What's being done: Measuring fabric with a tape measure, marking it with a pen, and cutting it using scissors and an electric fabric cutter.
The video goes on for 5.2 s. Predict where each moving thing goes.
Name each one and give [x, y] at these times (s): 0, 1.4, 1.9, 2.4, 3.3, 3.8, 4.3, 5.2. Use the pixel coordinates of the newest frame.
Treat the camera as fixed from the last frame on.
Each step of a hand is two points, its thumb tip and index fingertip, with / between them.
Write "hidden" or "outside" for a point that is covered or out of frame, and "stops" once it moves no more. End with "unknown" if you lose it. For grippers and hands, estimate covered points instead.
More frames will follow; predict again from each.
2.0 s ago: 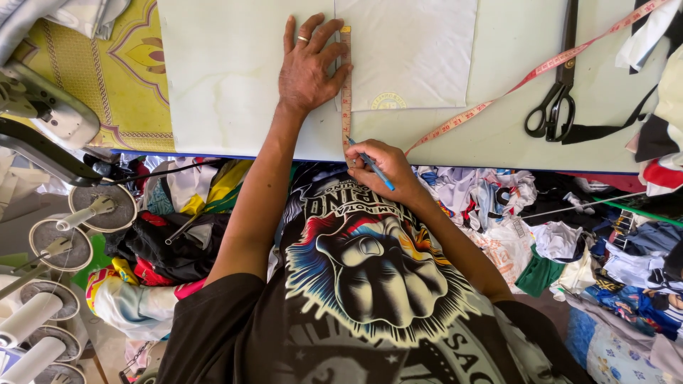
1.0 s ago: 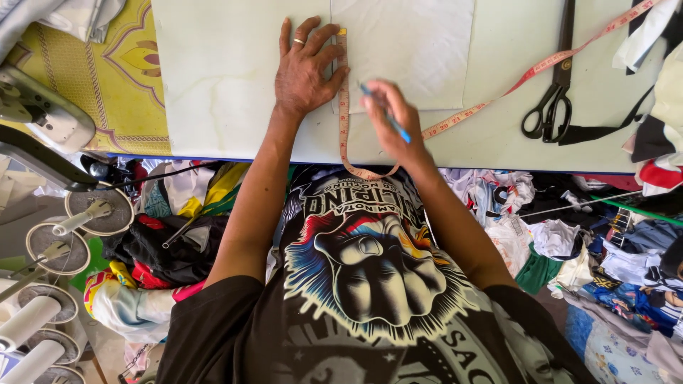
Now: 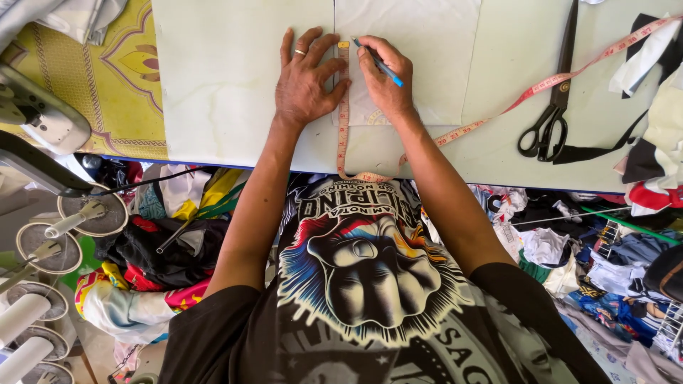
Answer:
pink tape measure: [461, 131] [488, 117] [579, 89] stops
blue pen: [381, 64] [566, 138] [487, 117] [502, 113] [504, 63] stops
folded white fabric: [418, 58] [418, 58] [418, 58] [418, 58] [401, 79] [398, 89] stops
electric fabric cutter: [32, 115] [32, 115] [32, 115] [32, 115] [32, 115] [32, 115] [38, 114] [302, 157]
right hand: [362, 51]/[357, 44] [548, 112]/[553, 114] [474, 107]/[483, 102] [500, 100]/[501, 87] [431, 131]/[434, 129] [440, 135]/[441, 126] [444, 131]/[449, 124] [315, 198]/[308, 172]

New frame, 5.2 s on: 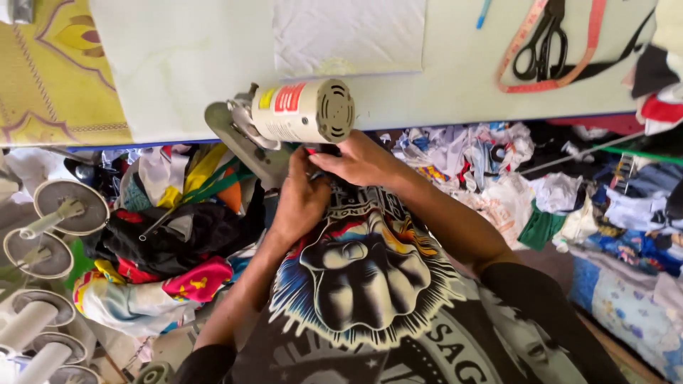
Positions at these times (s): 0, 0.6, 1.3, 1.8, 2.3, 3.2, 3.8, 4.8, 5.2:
folded white fabric: [349, 32] [349, 32] outside outside stops
electric fabric cutter: [288, 115] [446, 151] [503, 54] [552, 36] stops
left hand: [326, 184]/[312, 146] [359, 120]/[363, 118] [292, 52]/[294, 47] [328, 42]/[298, 37] [329, 40]/[299, 34] [313, 36]/[288, 26] [315, 39]/[290, 29] [327, 34]/[298, 30] [329, 32]/[298, 28]
right hand: [308, 156]/[296, 129] [441, 196]/[440, 191] [503, 104]/[509, 75] outside outside outside outside outside outside

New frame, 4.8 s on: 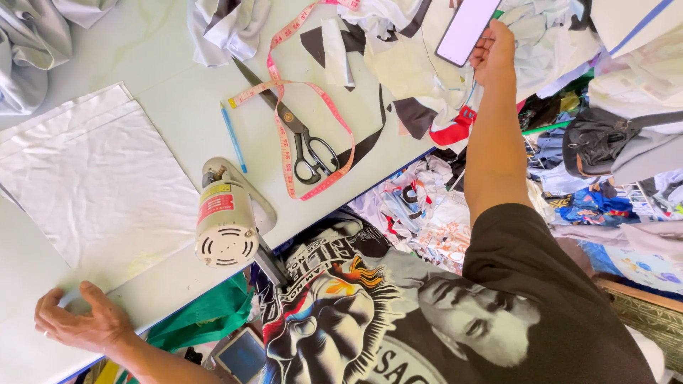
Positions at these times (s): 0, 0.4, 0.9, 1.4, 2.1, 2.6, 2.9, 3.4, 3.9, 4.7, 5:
electric fabric cutter: [226, 217] [226, 217] [226, 217] [226, 217] [224, 241] [233, 290] [211, 286] [210, 278] [206, 279] [197, 262] [191, 257]
black smartphone: [467, 28] [464, 31] [464, 34] [463, 34] [413, 77] stops
left hand: [80, 283]/[60, 290] [81, 282]/[60, 288] [81, 283]/[60, 289] [89, 288]/[61, 292] [157, 268]/[144, 265] [183, 249]/[179, 244] [178, 252]/[175, 250] [183, 251]/[182, 246] [179, 254]/[179, 249] stops
right hand: [490, 24]/[481, 35] [466, 55]/[477, 35] [455, 50]/[476, 34] [479, 35]/[496, 31] [237, 279]/[240, 280] [237, 323]/[243, 292] [215, 321]/[219, 288] [216, 310]/[227, 306] [213, 312]/[225, 310] [205, 296]/[215, 287] [201, 288]/[210, 283]

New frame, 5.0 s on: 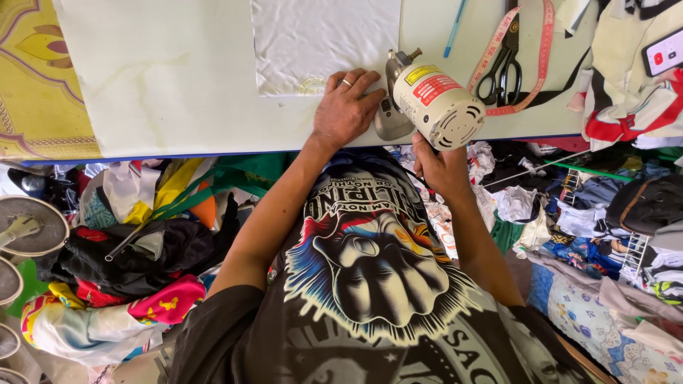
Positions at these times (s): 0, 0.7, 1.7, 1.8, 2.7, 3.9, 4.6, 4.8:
folded white fabric: [326, 41] [326, 41] [326, 41] [326, 41] [326, 41] [239, 61] [242, 43] [249, 49]
electric fabric cutter: [431, 101] [422, 46] outside outside outside [422, 30] [352, 61] [356, 51]
left hand: [379, 97]/[382, 91] [377, 99]/[381, 93] [374, 98]/[378, 87] [372, 97]/[378, 85] [337, 92]/[320, 64] [248, 73]/[202, 42] [237, 63]/[190, 29] [236, 65]/[194, 37]
right hand: [416, 136]/[418, 136] [410, 87]/[417, 118] [379, 25]/[388, 36] [377, 19]/[385, 27] outside [391, 91]/[398, 91] [340, 114]/[340, 97] [338, 108]/[336, 82]

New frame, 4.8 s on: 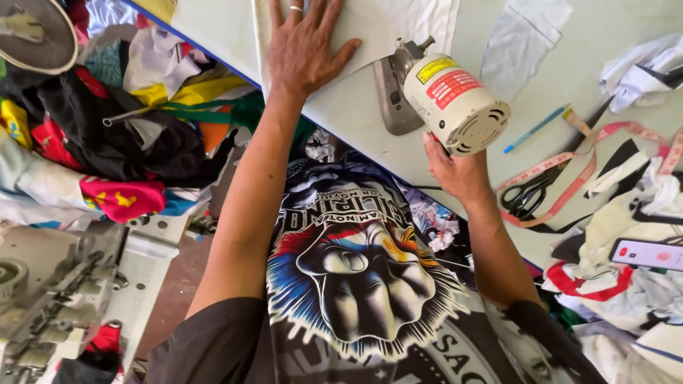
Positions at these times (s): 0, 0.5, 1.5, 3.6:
electric fabric cutter: [448, 98] [451, 90] [438, 27] outside
right hand: [422, 140]/[434, 118] [428, 130]/[439, 101] [410, 73]/[415, 41] [394, 44]/[398, 60]

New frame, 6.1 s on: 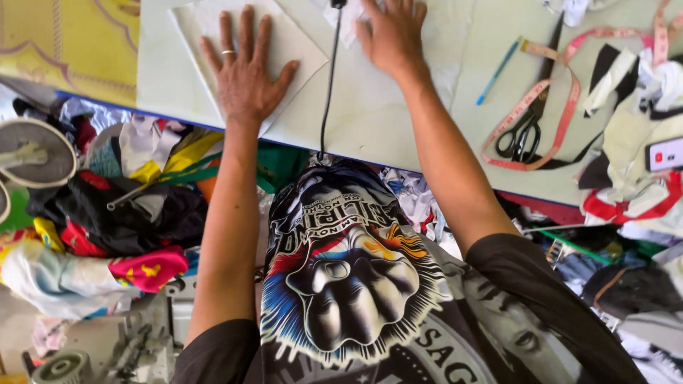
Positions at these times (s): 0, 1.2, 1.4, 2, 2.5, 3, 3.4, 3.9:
folded white fabric: [261, 53] [260, 65] [245, 57] [367, 82] [394, 92] [394, 81] [387, 83] [391, 98]
black tailor scissors: [536, 105] [536, 105] [536, 105] [547, 123] [639, 154] [457, 185] [440, 166] [436, 160]
left hand: [299, 60]/[264, 12] outside [310, 64]/[301, 48] [401, 113]/[403, 112] [430, 104]/[424, 60] [439, 91]/[424, 43] [435, 95]/[423, 48] [404, 78]/[422, 57]

